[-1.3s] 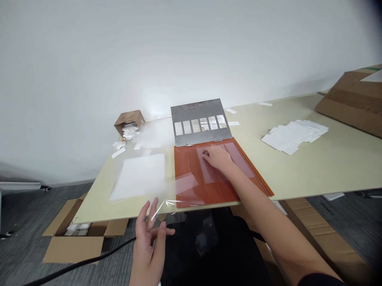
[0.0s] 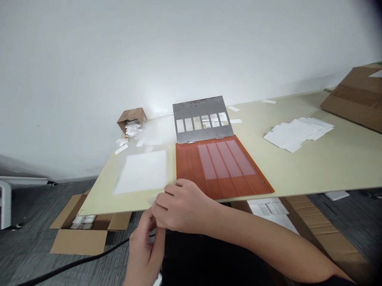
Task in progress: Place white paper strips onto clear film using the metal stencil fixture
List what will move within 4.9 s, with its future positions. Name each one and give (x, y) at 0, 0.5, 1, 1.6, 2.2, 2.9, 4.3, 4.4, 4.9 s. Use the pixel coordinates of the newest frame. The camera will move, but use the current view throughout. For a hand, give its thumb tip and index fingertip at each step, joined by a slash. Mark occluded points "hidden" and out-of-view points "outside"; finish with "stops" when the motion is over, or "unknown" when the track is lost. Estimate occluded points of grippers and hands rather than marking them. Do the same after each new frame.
clear plastic backing sheet: (187, 234) (189, 232) (191, 231) (187, 238) (183, 216) (156, 188) (157, 131) (157, 129) hidden
left hand: (162, 220)/(163, 208) (166, 223)/(167, 210) (163, 223)/(165, 208) (162, 227)/(165, 213) (161, 222)/(158, 201) (137, 195)/(125, 187) (163, 138)/(158, 135) (163, 139)/(158, 136) (164, 185)/(159, 176)
right hand: (157, 206)/(165, 212) (163, 209)/(172, 211) (163, 206)/(170, 208) (159, 209)/(164, 212) (191, 154)/(192, 156) (195, 144)/(196, 144) (195, 155)/(196, 155) stops

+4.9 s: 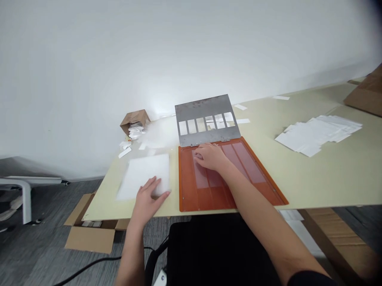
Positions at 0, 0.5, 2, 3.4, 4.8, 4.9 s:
translucent film strip: (200, 170) (199, 180) stops
translucent film strip: hidden (161, 184) (143, 167) (141, 159) (166, 174) (168, 172)
clear plastic sheet with film strips: (145, 176) (144, 178) (139, 176) (138, 174) (138, 181) (138, 181)
left hand: (166, 191)/(161, 181) (159, 190)/(160, 181) (151, 187)/(157, 184) (155, 188)/(160, 183) (145, 211)/(149, 211) (143, 214)/(147, 214)
right hand: (197, 157)/(197, 158) (175, 178)/(168, 174) (161, 183)/(157, 186) (162, 182)/(160, 184) (172, 165)/(172, 168) (174, 162)/(173, 164)

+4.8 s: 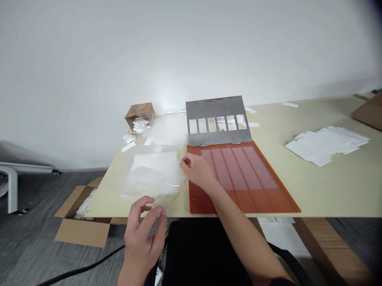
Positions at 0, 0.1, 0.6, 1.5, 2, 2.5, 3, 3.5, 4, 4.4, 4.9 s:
translucent film strip: (177, 172) (179, 170) (190, 167) (196, 168) stops
left hand: (160, 212)/(165, 212) (158, 215)/(164, 215) (161, 223)/(165, 223) (150, 221)/(151, 225) (138, 208)/(138, 210) (165, 196)/(165, 192) (177, 171)/(176, 172) (186, 130)/(181, 126) (190, 143)/(187, 137) (192, 145)/(189, 139) unknown
right hand: (183, 163)/(183, 167) (185, 160)/(185, 163) (196, 151)/(197, 153) (197, 155)/(201, 150) (197, 155)/(201, 150) unknown

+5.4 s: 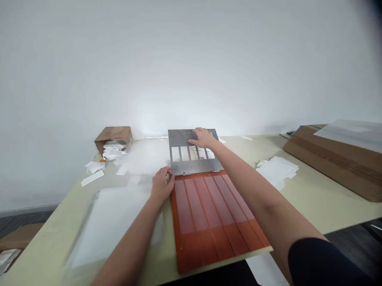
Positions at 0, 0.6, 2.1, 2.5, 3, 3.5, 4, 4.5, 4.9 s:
hinged metal stencil plate: (196, 151) (199, 149) (223, 202) (222, 202) (222, 205) (217, 210) stops
left hand: (174, 174)/(171, 168) (172, 174)/(169, 167) (187, 215)/(186, 191) (182, 215)/(183, 181) (166, 174)/(163, 169) (177, 176)/(175, 171) (175, 177)/(177, 179) stops
right hand: (191, 140)/(192, 133) (190, 131)/(196, 127) (237, 229)/(224, 215) (238, 224)/(234, 222) (237, 226)/(239, 226) (228, 242)/(232, 242) (222, 198)/(219, 194) (205, 152)/(205, 148) (201, 153)/(202, 147)

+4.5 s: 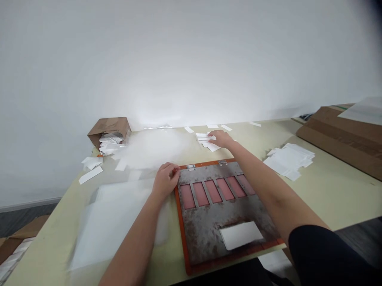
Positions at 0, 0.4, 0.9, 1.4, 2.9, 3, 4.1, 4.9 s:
white paper strip: hidden hidden (211, 139) (185, 155) (189, 192) (189, 194) stops
small bunch of white paper strips: hidden hidden (209, 139) (182, 157) (181, 163) stops
left hand: (177, 170)/(180, 171) (177, 171)/(180, 172) (177, 171)/(180, 172) (178, 166)/(176, 162) (178, 167)/(177, 169) stops
right hand: (209, 141)/(209, 137) (205, 142)/(205, 136) (205, 140)/(207, 134) (191, 155)/(189, 156) (190, 182)/(191, 183) (190, 183)/(191, 183) (190, 185)/(191, 185) (190, 188)/(189, 187)

